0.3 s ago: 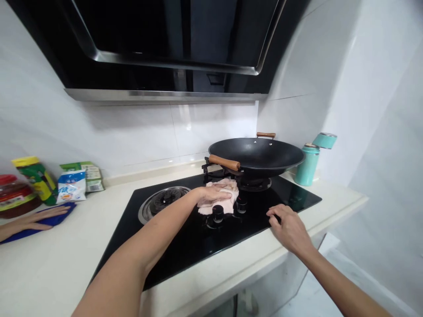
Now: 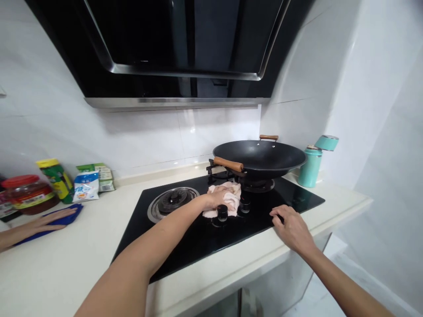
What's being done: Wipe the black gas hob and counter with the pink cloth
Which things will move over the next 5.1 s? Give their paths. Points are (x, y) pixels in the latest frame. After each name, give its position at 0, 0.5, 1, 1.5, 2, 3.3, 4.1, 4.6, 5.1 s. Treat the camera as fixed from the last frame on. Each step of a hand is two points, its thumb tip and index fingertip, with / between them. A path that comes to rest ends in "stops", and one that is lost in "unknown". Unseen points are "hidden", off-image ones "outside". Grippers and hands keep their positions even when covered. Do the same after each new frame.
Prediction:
pink cloth: (224, 197) (213, 200) (226, 221) (248, 254) (243, 256) (240, 235) (247, 262) (203, 285) (196, 266)
left hand: (235, 211)/(234, 191) (220, 203)/(218, 194) unknown
right hand: (276, 216)/(271, 216) (277, 216)/(271, 216) (275, 217)/(270, 217) (274, 214)/(270, 217) (253, 224)/(254, 222) (228, 203)/(227, 208) (236, 225)/(236, 226) (197, 313)/(194, 264) (191, 265)/(193, 249)

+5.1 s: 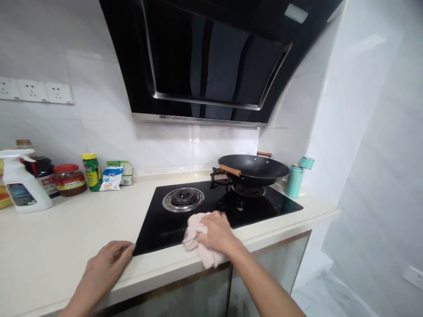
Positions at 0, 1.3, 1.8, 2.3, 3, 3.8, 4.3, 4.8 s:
pink cloth: (202, 238) (277, 203) (184, 250) (253, 225) (254, 228) (184, 227) (195, 227) (203, 210)
left hand: (135, 247)/(133, 249) (140, 251)/(137, 251) (138, 249)/(138, 250) (138, 249)/(135, 250) (141, 249)/(139, 251) (130, 249)/(134, 252) (194, 229)/(193, 216) (213, 210)/(213, 207)
right hand: (200, 236)/(200, 228) (272, 206)/(274, 201) (177, 272)/(182, 255) (253, 223)/(253, 224) (246, 230)/(249, 226) (192, 211)/(193, 214) (263, 211)/(262, 211) (264, 212)/(266, 211)

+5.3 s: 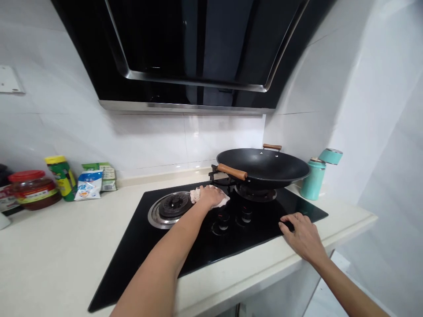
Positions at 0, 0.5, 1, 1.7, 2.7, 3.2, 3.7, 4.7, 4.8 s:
pink cloth: (209, 195) (202, 212) (195, 251) (115, 266) (235, 266) outside outside (226, 275) (251, 265)
left hand: (225, 197)/(220, 192) (217, 214)/(219, 213) (213, 262)/(215, 244) (135, 257)/(135, 241) (275, 308)/(267, 278) outside outside (252, 316)/(249, 274) (276, 303)/(268, 265)
right hand: (281, 223)/(281, 221) (283, 222)/(282, 222) (283, 224)/(283, 221) (283, 225)/(283, 221) (282, 224)/(283, 220) (284, 226)/(284, 220) (284, 226)/(283, 221) (285, 224)/(282, 220) (291, 225)/(284, 219)

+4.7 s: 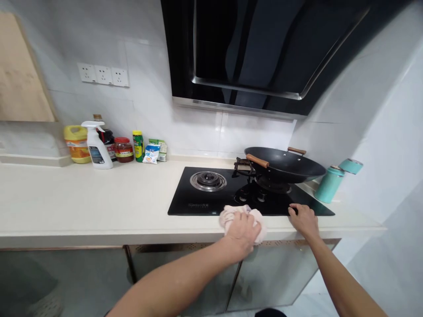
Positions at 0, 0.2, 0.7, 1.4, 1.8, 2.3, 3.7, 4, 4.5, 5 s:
pink cloth: (242, 223) (259, 222) (250, 223) (221, 228) (301, 224) (315, 223) (277, 234) (237, 232) (138, 238) (159, 207)
left hand: (256, 246)/(257, 226) (273, 246)/(272, 225) (203, 229)/(208, 209) (187, 218)/(193, 210) (188, 219)/(194, 211) (193, 222)/(195, 211) (171, 220)/(177, 212) (136, 209)/(142, 206) (130, 202)/(139, 201) (125, 201)/(136, 206)
right hand: (292, 207)/(291, 206) (297, 205)/(292, 203) (247, 248)/(245, 215) (229, 235)/(222, 224) (305, 237)/(301, 217) (325, 237)/(315, 220) (286, 240)/(276, 222) (243, 242)/(233, 225) (140, 253)/(141, 228) (153, 210)/(156, 202)

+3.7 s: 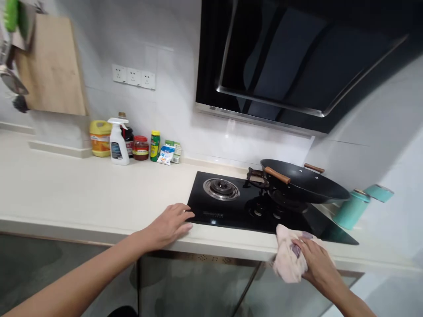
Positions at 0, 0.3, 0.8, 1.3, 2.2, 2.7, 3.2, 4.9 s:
pink cloth: (293, 254) (251, 246) (153, 238) (179, 209) (207, 227) (222, 217) (154, 196) hidden
left hand: (188, 224)/(194, 216) (154, 208)/(158, 205) (150, 200)/(156, 200) (145, 198)/(153, 204) (229, 231)/(227, 217) (244, 217)/(241, 207) (174, 189)/(170, 184) unknown
right hand: (303, 262)/(292, 241) (257, 257)/(248, 237) (153, 254)/(157, 227) (174, 211)/(175, 203) (234, 226)/(234, 232) (253, 222)/(252, 227) (254, 223)/(252, 227) (254, 227)/(253, 226)

